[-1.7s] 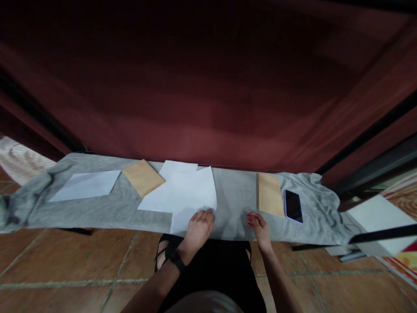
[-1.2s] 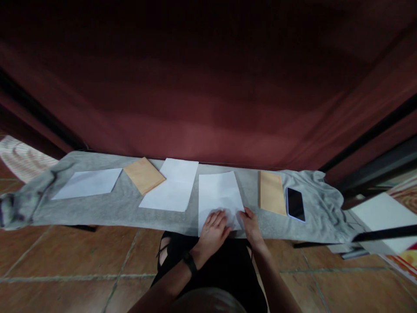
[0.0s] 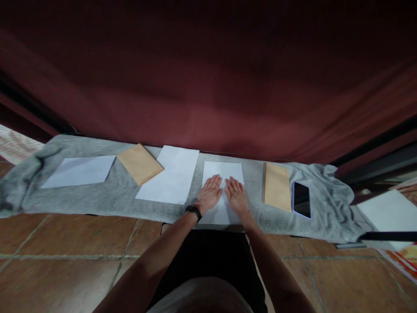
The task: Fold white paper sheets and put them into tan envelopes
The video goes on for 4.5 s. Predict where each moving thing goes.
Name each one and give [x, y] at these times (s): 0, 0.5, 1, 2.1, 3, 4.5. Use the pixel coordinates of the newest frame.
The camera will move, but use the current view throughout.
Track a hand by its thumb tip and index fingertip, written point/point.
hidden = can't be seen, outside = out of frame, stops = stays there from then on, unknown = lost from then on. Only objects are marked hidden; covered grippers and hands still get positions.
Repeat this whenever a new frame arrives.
left hand: [220, 191]/[221, 180] [212, 192]/[210, 180] [215, 226]/[219, 208] [204, 205]/[204, 194] [213, 193]/[215, 182] [217, 195]/[215, 182]
right hand: [227, 190]/[226, 180] [237, 186]/[242, 178] [235, 208]/[237, 196] [247, 208]/[244, 207] [235, 193]/[235, 185] [236, 192]/[238, 183]

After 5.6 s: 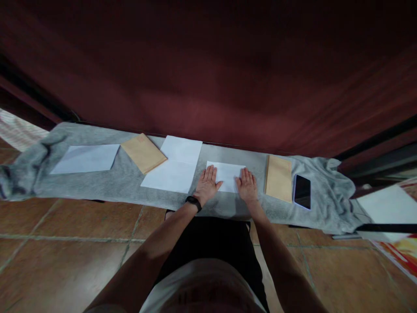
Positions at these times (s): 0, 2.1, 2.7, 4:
white paper sheet: [225, 177] [232, 167] [225, 184] [223, 184]
left hand: [221, 182]/[215, 169] [214, 172]/[214, 167] [207, 185]/[204, 169] [216, 189]/[212, 177]
right hand: [237, 180]/[243, 170] [243, 178]/[236, 169] [250, 195]/[253, 185] [239, 186]/[243, 178]

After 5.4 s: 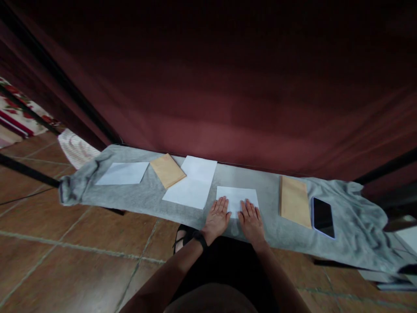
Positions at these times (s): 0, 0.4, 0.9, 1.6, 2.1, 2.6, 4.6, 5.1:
white paper sheet: [237, 203] [237, 203] [237, 203] [237, 203] [237, 203] [237, 203] [237, 200] [249, 184]
tan envelope: [167, 170] [168, 169] [166, 169] [196, 196] [206, 209] [206, 209] [186, 194] [186, 194]
left hand: [230, 214]/[229, 202] [172, 182]/[174, 178] [169, 185]/[170, 183] [210, 220]/[217, 214] [211, 228]/[216, 203] [209, 224]/[218, 199] [232, 217]/[230, 204] [227, 208]/[226, 195]
right hand: [241, 215]/[242, 203] [240, 215]/[242, 203] [240, 215]/[242, 203] [227, 211]/[225, 203] [227, 222]/[221, 212] [231, 216]/[227, 212] [258, 210]/[259, 207] [265, 188]/[264, 189]

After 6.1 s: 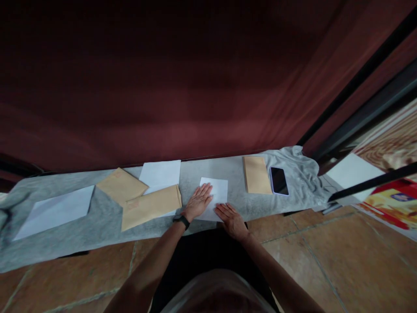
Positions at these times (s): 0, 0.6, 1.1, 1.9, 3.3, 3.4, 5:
left hand: [211, 198]/[213, 188] [197, 218]/[201, 207] [199, 202]/[199, 197] [211, 201]/[213, 190] [215, 208]/[216, 195] [217, 212]/[219, 198] [205, 197]/[201, 188]
right hand: [221, 222]/[214, 211] [224, 221]/[217, 212] [228, 200]/[226, 198] [215, 196]/[214, 188] [223, 198]/[224, 187] [218, 203]/[217, 192] [213, 208]/[214, 196]

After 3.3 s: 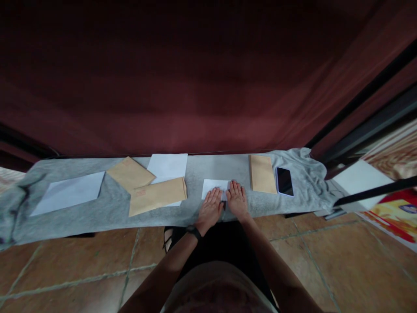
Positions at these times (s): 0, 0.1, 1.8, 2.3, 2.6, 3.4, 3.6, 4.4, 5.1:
left hand: [220, 203]/[221, 190] [221, 206]/[223, 193] [210, 191]/[207, 182] [214, 193]/[207, 183] [204, 191]/[207, 173] [212, 197]/[213, 186] [212, 197]/[209, 185] [214, 207]/[215, 193] [215, 199]/[213, 188]
right hand: [228, 193]/[229, 183] [222, 198]/[222, 187] [217, 202]/[219, 190] [225, 189]/[224, 187] [233, 196]/[235, 188] [215, 195]/[215, 184] [218, 194]/[219, 183] [218, 197]/[216, 187] [219, 194]/[220, 184]

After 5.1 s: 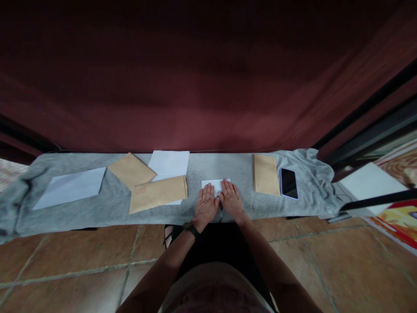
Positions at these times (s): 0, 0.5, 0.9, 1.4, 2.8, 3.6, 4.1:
left hand: [217, 199]/[214, 187] [213, 193]/[208, 182] [210, 196]/[205, 184] [204, 199]/[201, 188] [217, 193]/[213, 181] [209, 202]/[215, 198] [210, 194]/[214, 195]
right hand: [220, 194]/[222, 183] [221, 193]/[224, 182] [227, 193]/[229, 182] [233, 194]/[235, 184] [223, 197]/[226, 185] [228, 195]/[228, 185] [237, 194]/[243, 181]

